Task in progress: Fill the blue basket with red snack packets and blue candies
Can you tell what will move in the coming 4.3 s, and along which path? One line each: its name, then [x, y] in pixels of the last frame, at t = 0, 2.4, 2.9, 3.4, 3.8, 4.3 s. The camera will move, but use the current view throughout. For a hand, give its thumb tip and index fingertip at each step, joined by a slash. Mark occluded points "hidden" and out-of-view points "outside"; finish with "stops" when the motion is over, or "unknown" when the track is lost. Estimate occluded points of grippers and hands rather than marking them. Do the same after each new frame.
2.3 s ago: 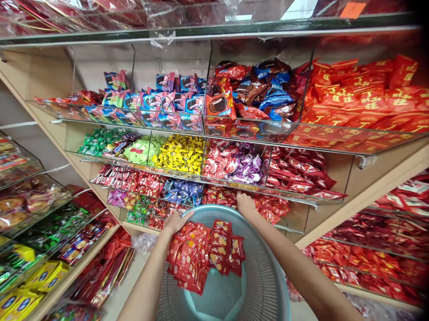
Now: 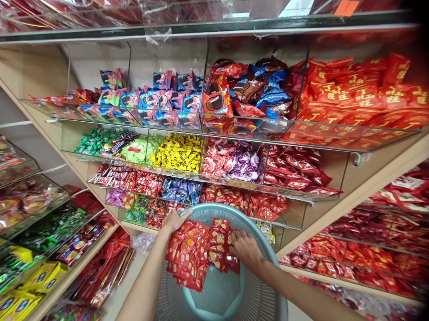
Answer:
red snack packet: hidden hidden [223, 196] [222, 202] [210, 218] [207, 221]
right hand: [232, 245]/[233, 240] [220, 203]/[218, 194] [224, 197]/[226, 198] [227, 207]/[222, 206] [223, 222]/[215, 222] [218, 225]/[214, 226]

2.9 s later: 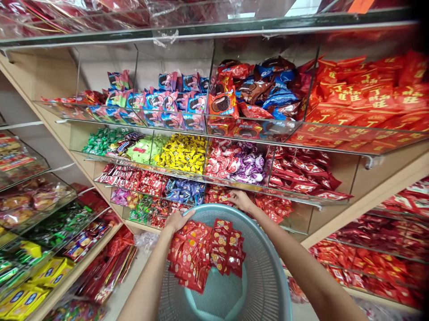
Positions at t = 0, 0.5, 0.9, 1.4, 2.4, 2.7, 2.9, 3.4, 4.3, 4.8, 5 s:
red snack packet: [227, 197] [226, 204] [213, 220] [210, 222] [210, 222] [210, 222] [209, 222] [208, 222] hidden hidden hidden
red snack packet: hidden hidden hidden hidden hidden hidden [232, 192] [216, 214] [211, 219] stops
right hand: [228, 199]/[229, 199] [231, 208]/[226, 208] [226, 224]/[218, 224] [221, 226]/[218, 228] [232, 205]/[227, 200] [233, 199]/[231, 198] [232, 195]/[233, 198] [220, 214]/[223, 214] [215, 216]/[221, 221] [236, 202]/[233, 199] [236, 204]/[234, 202]

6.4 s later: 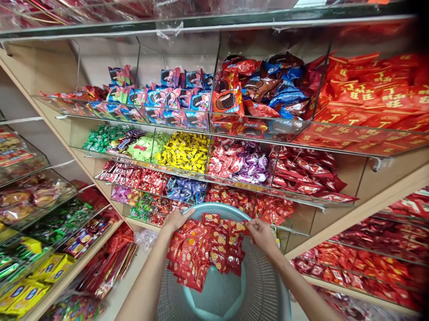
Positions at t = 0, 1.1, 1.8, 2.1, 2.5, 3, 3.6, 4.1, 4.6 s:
blue plastic basket: [223, 270] [224, 271] [221, 271] [219, 268] [214, 264] [214, 267] stops
red snack packet: [239, 227] [234, 235] [235, 235] [234, 235] [232, 234] [230, 237] [230, 238] [231, 236] hidden
red snack packet: hidden hidden hidden hidden hidden hidden [239, 210] [242, 208] [219, 231]
right hand: [246, 222]/[248, 229] [237, 231]/[236, 229] [265, 252]/[271, 236] [271, 277]/[270, 257] [268, 282]/[263, 262] [263, 285]/[261, 267] [240, 211]/[239, 205] [241, 204]/[239, 207] [225, 229]/[228, 230]

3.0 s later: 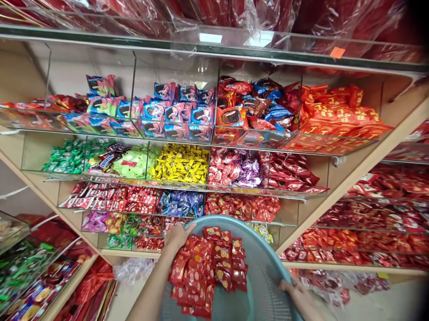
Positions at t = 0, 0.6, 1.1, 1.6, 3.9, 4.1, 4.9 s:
red snack packet: hidden [240, 215] [243, 213] [227, 240] hidden hidden hidden
right hand: [279, 284]/[272, 267] [242, 216]/[239, 210] [241, 209]/[239, 212] [233, 237]/[235, 237] unknown

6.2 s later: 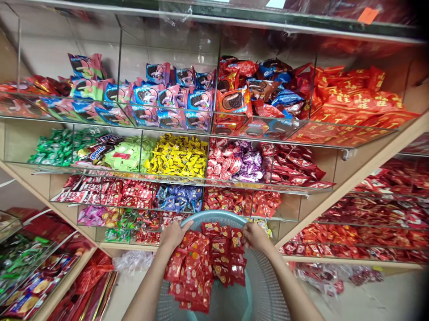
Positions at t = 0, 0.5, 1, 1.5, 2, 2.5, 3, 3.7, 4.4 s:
red snack packet: hidden hidden hidden hidden hidden [235, 210] [230, 228] [225, 229] hidden
right hand: [243, 231]/[244, 235] [238, 239]/[236, 229] unknown

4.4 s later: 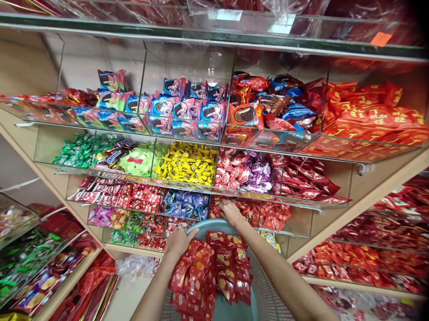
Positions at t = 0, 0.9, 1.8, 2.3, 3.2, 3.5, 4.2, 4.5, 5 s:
red snack packet: [218, 206] [226, 223] [238, 250] [234, 239] hidden hidden hidden hidden hidden
red snack packet: hidden hidden hidden hidden [230, 213] [231, 225] [231, 235] stops
right hand: [223, 211]/[221, 210] [235, 225]/[238, 227] [231, 254]/[237, 255] [233, 231]/[234, 235] [233, 211]/[234, 219] [241, 223]/[241, 229] [237, 230]/[243, 241] [237, 216]/[239, 218] [230, 209]/[229, 207]

